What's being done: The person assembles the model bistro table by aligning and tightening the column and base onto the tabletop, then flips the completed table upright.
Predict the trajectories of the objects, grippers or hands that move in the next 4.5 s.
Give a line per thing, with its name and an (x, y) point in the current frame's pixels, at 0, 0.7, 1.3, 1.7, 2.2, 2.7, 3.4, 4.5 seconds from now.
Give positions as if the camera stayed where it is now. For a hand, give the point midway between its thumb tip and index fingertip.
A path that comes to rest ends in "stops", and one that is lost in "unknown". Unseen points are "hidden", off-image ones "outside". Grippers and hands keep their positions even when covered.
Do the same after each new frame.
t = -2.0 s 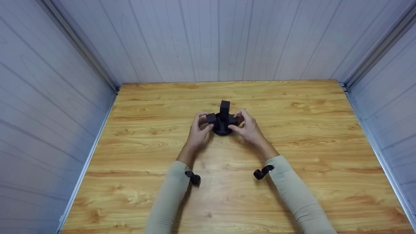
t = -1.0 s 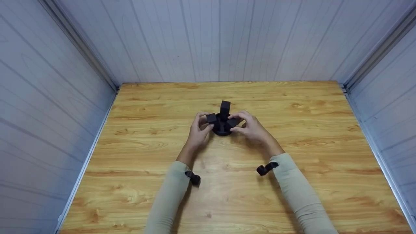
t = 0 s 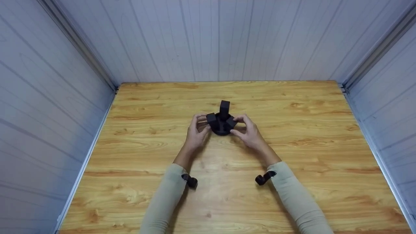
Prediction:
black round model table: (222, 125) (225, 123) (226, 119) (225, 119) (226, 119) (227, 119) (230, 119) (231, 120)
black square table leg: (230, 124) (235, 117) (235, 111) (233, 107) (235, 108) (235, 104) hidden hidden
left hand: (207, 119) (211, 121) (213, 117) (213, 118) (214, 119) (216, 119) (218, 118) (212, 122)
right hand: (230, 124) (235, 113) (237, 111) (234, 122) (235, 121) (237, 116) (238, 112) (248, 115)

